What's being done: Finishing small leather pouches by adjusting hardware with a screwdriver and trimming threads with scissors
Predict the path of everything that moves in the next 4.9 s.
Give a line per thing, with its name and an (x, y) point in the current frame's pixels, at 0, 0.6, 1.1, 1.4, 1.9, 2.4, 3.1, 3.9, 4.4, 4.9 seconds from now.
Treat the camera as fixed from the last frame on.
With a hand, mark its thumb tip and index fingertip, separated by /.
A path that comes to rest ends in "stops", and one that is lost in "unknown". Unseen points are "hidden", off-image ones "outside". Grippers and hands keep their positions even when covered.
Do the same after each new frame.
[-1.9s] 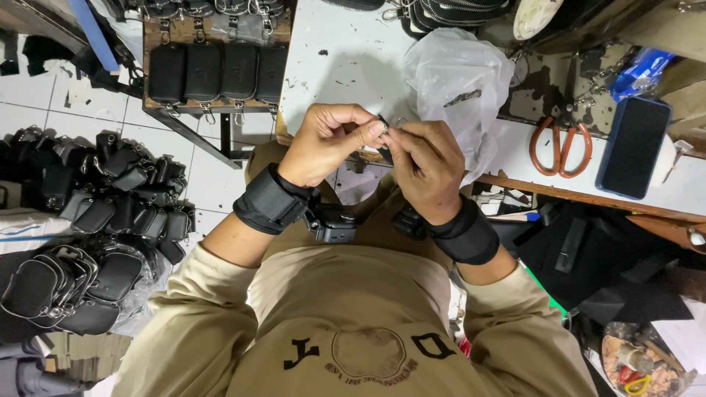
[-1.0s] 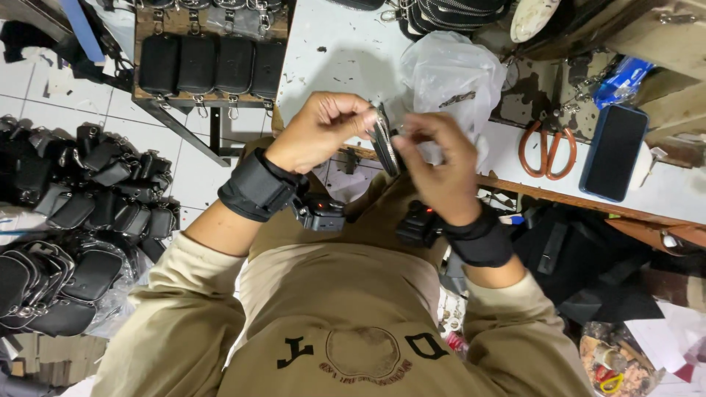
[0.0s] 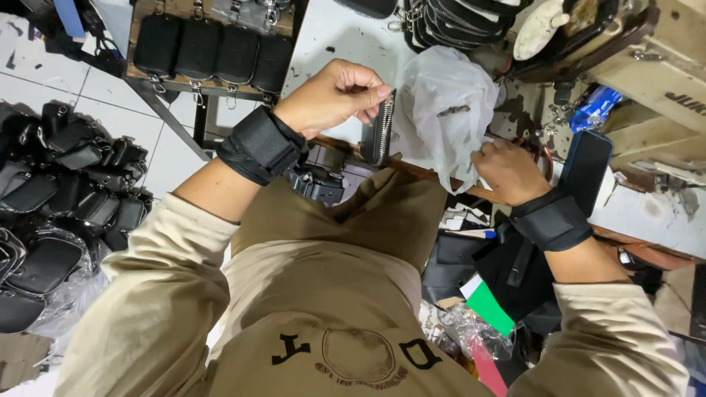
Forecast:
black zippered leather key pouch: (377, 130) (375, 127) (379, 126) (377, 129) (383, 134) (387, 137) (386, 114) (394, 127) (394, 130) (388, 122)
long red-handled screwdriver: hidden hidden hidden (503, 124) (496, 132) (500, 128) (484, 151) (493, 159) (492, 164) (504, 171)
left hand: (390, 92)/(379, 111) (390, 90)/(379, 109) (393, 90)/(381, 110) (392, 94)/(388, 105) (393, 102)/(394, 110) (402, 103)/(405, 110) (392, 163)/(390, 100) (397, 168)/(409, 115) (389, 167)/(403, 120) (388, 162)/(398, 114)
right hand: (487, 172)/(487, 168) (493, 150)/(484, 141) (504, 157)/(480, 146) (510, 128)/(495, 104) (454, 123)/(428, 116) (405, 120)/(425, 125) (390, 142)/(413, 153) (398, 148)/(424, 160) (398, 152)/(422, 162) (418, 150)/(432, 163)

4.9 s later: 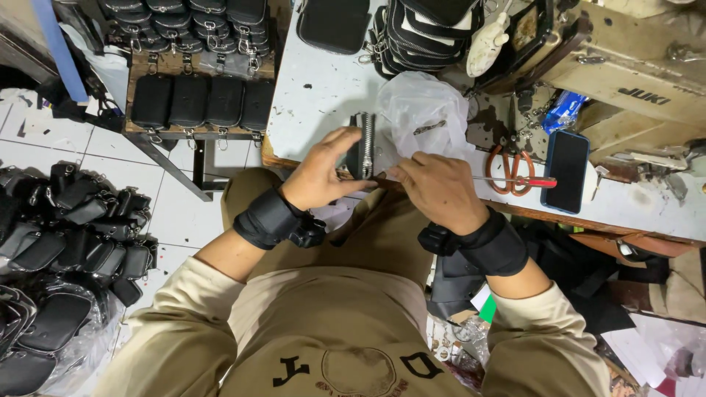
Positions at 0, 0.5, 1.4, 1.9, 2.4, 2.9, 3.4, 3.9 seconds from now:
black zippered leather key pouch: (361, 147) (372, 174) (368, 171) (368, 167) (359, 162) (360, 162) (342, 149) (335, 151)
long red-handled screwdriver: (477, 179) hidden hidden hidden (456, 161) (458, 159) (455, 165) (449, 178)
left hand: (367, 184)/(369, 139) (372, 199)/(383, 156) (372, 196)/(382, 143) (371, 196)/(381, 135) (368, 183)/(371, 137) (370, 186)/(372, 138) (332, 172)/(351, 128) (320, 172)/(344, 135)
right hand: (392, 169)/(408, 179) (384, 159)/(390, 142) (382, 160)/(380, 150) (383, 159)/(383, 154) (464, 147)/(427, 162) (467, 130)/(432, 156) (454, 174)/(444, 163) (455, 178)/(438, 176)

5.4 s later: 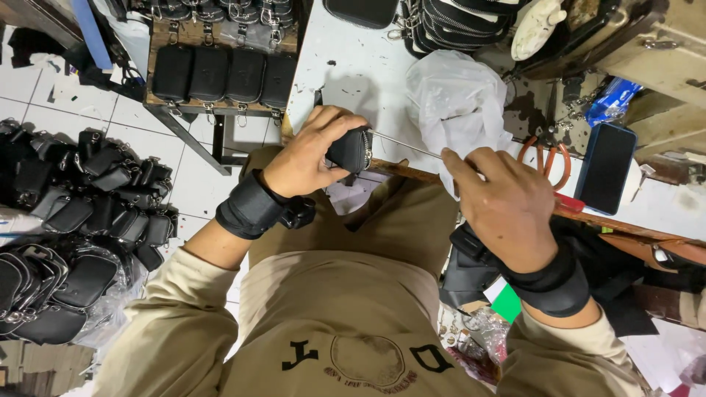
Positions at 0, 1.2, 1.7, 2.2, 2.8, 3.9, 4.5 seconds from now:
black zippered leather key pouch: (350, 148) (386, 121) (368, 138) (373, 154) (375, 159) (371, 158) (368, 157)
long red-handled screwdriver: (474, 169) (445, 120) (448, 111) (433, 117) (425, 107) (411, 159) (400, 149)
left hand: (347, 171)/(366, 125) (383, 155)/(341, 86) (389, 173)/(389, 120) (375, 172)/(387, 136) (376, 176)/(390, 143) (376, 172)/(383, 138) (374, 172)/(383, 133)
right hand: (480, 167)/(444, 156) (419, 121)/(421, 112) (415, 114)/(415, 100) (394, 134)/(403, 126) (387, 134)/(397, 128) (376, 152)/(386, 139) (379, 143)/(385, 133)

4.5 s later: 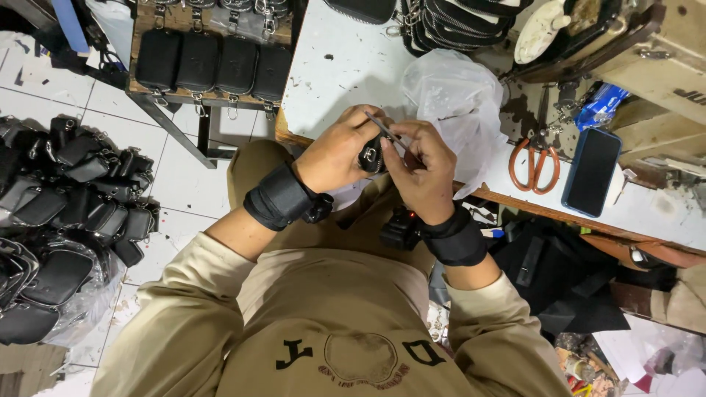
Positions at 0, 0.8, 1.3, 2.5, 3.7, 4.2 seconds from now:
black zippered leather key pouch: (372, 153) (362, 142) (360, 136) (360, 136) (361, 146) (358, 147)
long red-handled screwdriver: (406, 147) (471, 161) (476, 187) (485, 195) (489, 183) (488, 179)
left hand: (376, 168)/(387, 130) (365, 162)/(379, 121) (353, 154)/(376, 122) (338, 154)/(377, 125) (353, 168)/(379, 126) (351, 170)/(375, 124)
right hand: (386, 139)/(392, 130) (456, 155)/(443, 140) (471, 192)/(453, 174) (486, 190)/(455, 173) (491, 184)/(456, 161) (483, 188)/(452, 157)

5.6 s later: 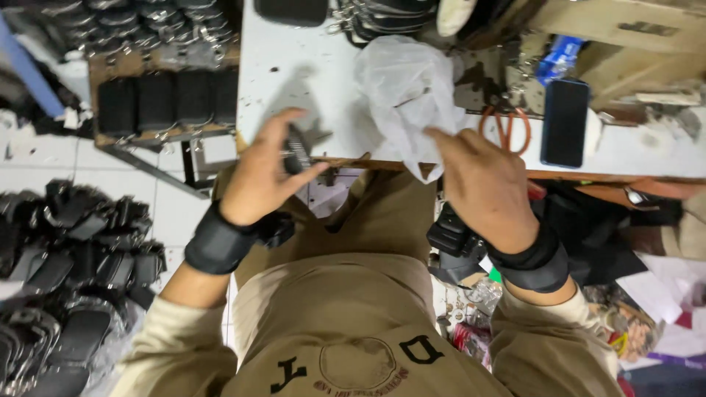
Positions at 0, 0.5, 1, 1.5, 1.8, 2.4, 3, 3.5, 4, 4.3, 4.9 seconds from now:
black zippered leather key pouch: (296, 151) (254, 161) (224, 180) (218, 205) (229, 209) (221, 181) (184, 158) (224, 86) (226, 86) (233, 77) (233, 77)
long red-handled screwdriver: (469, 154) (496, 120) (488, 94) (488, 83) stops
left hand: (325, 167)/(303, 115) (236, 128)/(233, 124) (208, 155)/(217, 161) (197, 174)/(220, 181) (239, 207)/(241, 200) (234, 201)/(229, 179) (215, 156)/(222, 149) (233, 99)/(230, 95) (228, 95)/(228, 92) (225, 102)/(224, 96) (267, 50)/(259, 30)
right hand: (451, 152)/(428, 129) (499, 134)/(503, 96) (489, 104)/(495, 83) (287, 211)/(278, 160) (263, 187)/(252, 167) (260, 158)/(258, 138) (243, 178)/(228, 164) (273, 180)/(262, 164) (280, 178)/(271, 165) (284, 178)/(273, 165) (382, 135)/(380, 124)

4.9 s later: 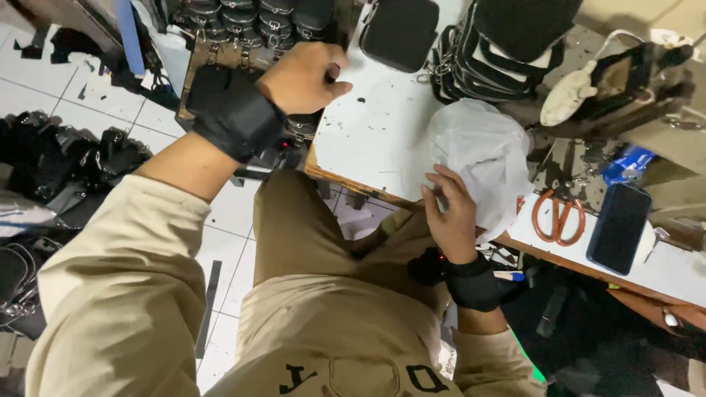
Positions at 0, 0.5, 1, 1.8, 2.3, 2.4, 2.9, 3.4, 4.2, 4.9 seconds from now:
black leather pouch with white lining: (398, 32) (400, 21) (398, 24) (427, 157) (427, 182) (426, 185) (418, 187) (415, 197) stops
left hand: (348, 87)/(346, 68) (398, 86)/(395, 29) (376, 47)/(384, 49) (373, 146)/(370, 152) (422, 202)/(432, 139) (406, 192)/(427, 139) (408, 201)/(424, 143) (413, 157)/(420, 173) (399, 208)/(431, 161) (404, 208)/(430, 171)
right hand: (426, 189)/(426, 178) (443, 185)/(447, 169) (447, 181)/(446, 171) (458, 176)/(489, 141) (435, 188)/(454, 161) (432, 183)/(446, 165) (445, 177)/(445, 178) (449, 163)/(447, 170) (445, 169)/(456, 166) (455, 163)/(461, 170)

